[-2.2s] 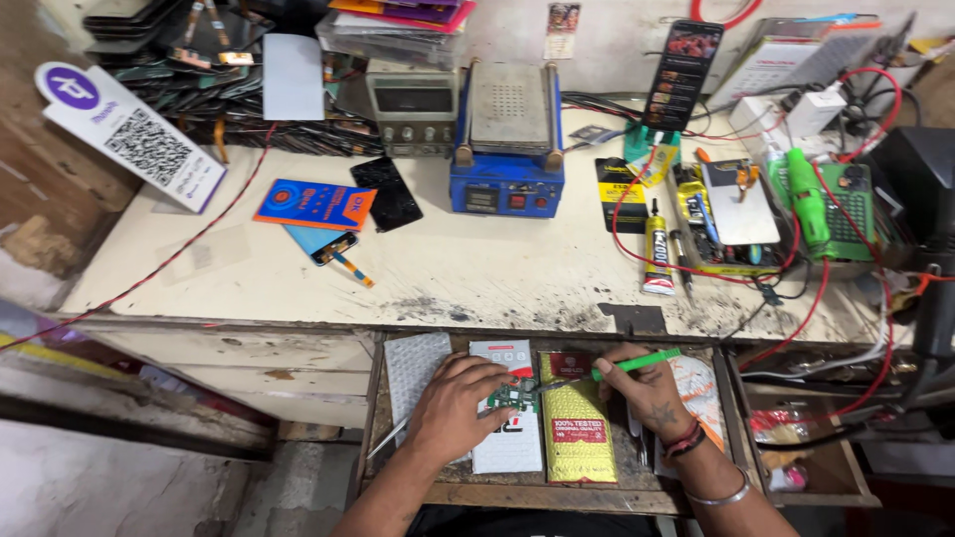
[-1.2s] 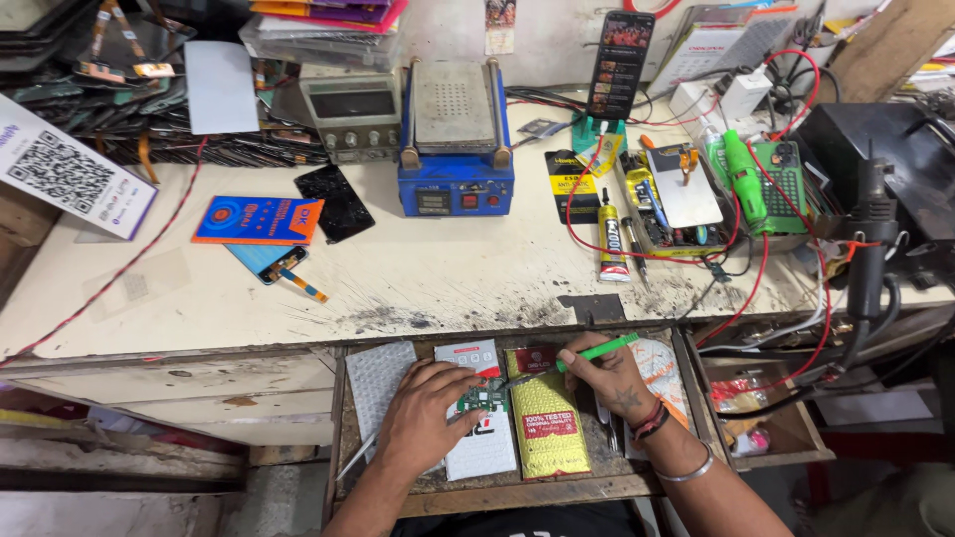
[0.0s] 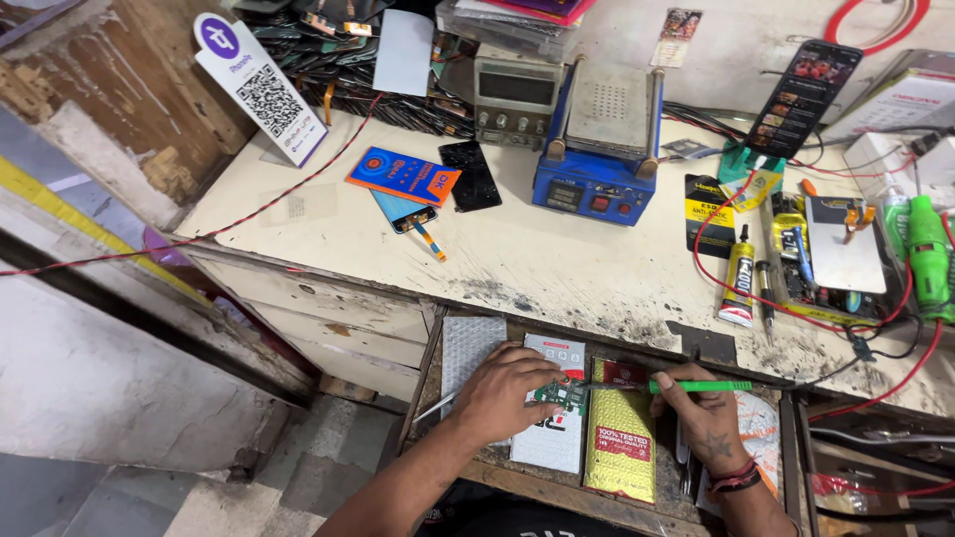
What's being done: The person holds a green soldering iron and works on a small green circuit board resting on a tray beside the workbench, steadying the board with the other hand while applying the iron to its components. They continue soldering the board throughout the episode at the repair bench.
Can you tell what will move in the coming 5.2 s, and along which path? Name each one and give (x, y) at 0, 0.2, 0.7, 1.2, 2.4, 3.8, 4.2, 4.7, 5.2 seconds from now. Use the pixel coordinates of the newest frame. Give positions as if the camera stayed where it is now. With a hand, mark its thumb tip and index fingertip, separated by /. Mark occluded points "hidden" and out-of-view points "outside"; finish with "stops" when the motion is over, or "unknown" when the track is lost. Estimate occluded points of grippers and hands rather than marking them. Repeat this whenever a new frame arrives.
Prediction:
green soldering iron: (676, 386) (675, 389) (671, 396) (673, 399) (683, 408) (681, 407) (675, 406) stops
orange rubber band: hidden hidden hidden hidden hidden (553, 388) (550, 385) (554, 279) (553, 279)
left hand: (556, 412)/(557, 378) (557, 416)/(558, 382) (552, 416)/(557, 383) (555, 420)/(559, 383) (557, 425)/(559, 386) (541, 387)/(542, 381) (540, 379)/(538, 378) (535, 289)/(550, 275) (555, 424)/(561, 374)
right hand: (660, 378)/(656, 382) (657, 382)/(655, 385) (656, 392)/(654, 395) (660, 396)/(659, 400) (666, 401)/(666, 402) (664, 403)/(664, 404) (659, 402)/(658, 404) stops

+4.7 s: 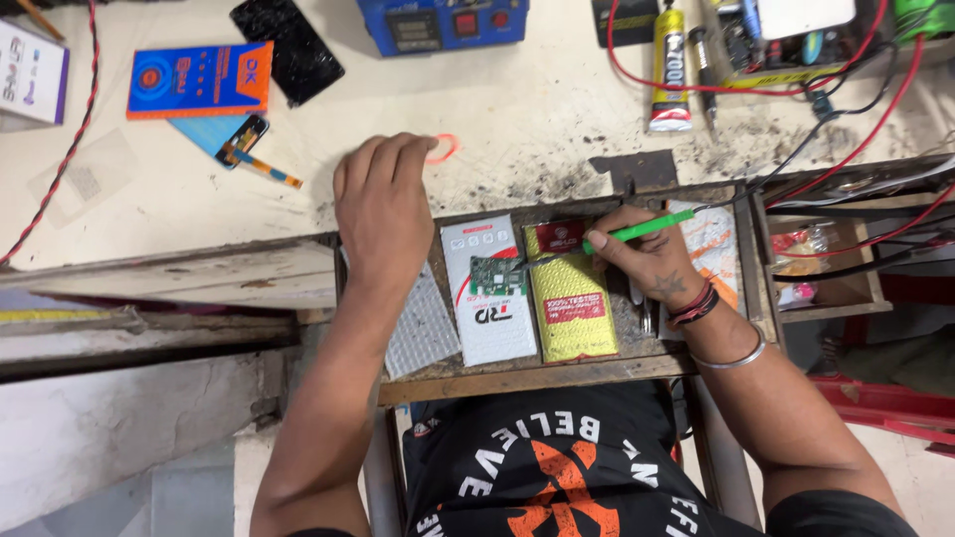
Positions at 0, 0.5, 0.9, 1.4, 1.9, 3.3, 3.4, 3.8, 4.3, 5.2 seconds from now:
green soldering iron: (615, 237) (616, 241) (626, 240) (630, 238) stops
left hand: (419, 171)/(430, 147) (500, 305)/(491, 251) (499, 305)/(492, 261) stops
right hand: (596, 238)/(597, 242) (597, 241)/(599, 246) (606, 241)/(608, 243) (610, 238)/(611, 238) stops

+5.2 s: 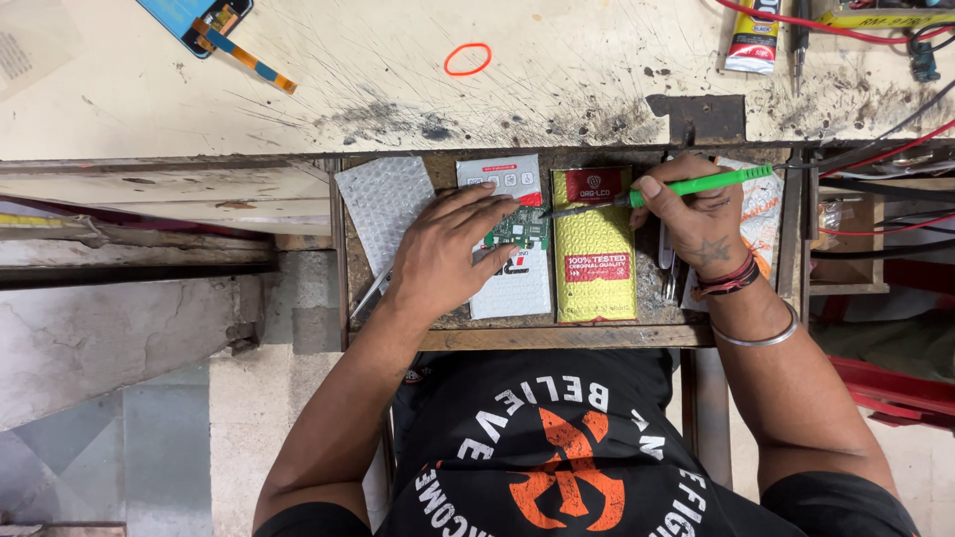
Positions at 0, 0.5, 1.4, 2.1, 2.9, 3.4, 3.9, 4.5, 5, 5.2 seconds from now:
green soldering iron: (670, 191) (668, 191) (669, 190) (670, 190) (669, 190) (668, 190) (667, 191) (668, 190) (658, 185) (656, 175)

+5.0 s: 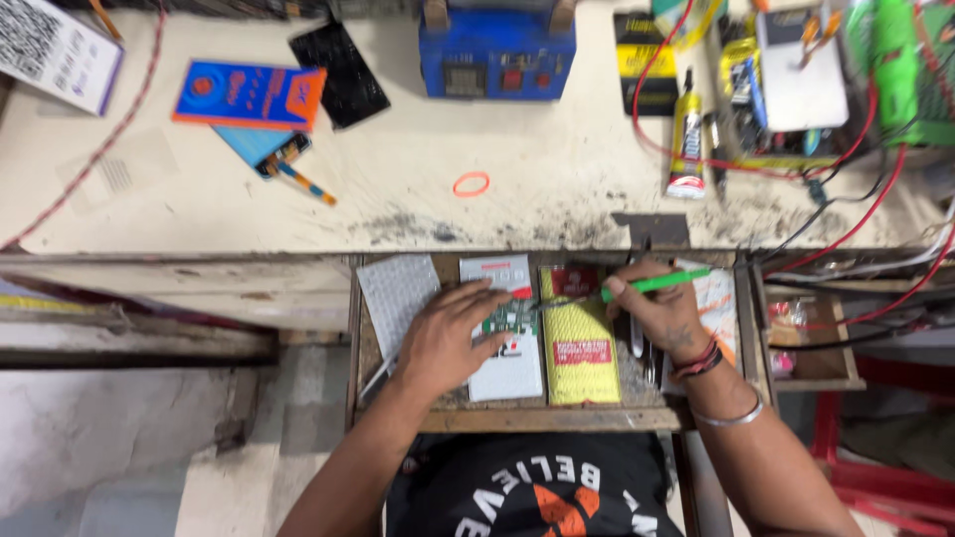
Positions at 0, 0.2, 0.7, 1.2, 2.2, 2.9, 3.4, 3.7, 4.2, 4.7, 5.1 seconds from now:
green soldering iron: (631, 288) (629, 280) (625, 271) stops
right hand: (615, 286)/(615, 291) (612, 279)/(613, 284) (606, 270)/(605, 278) stops

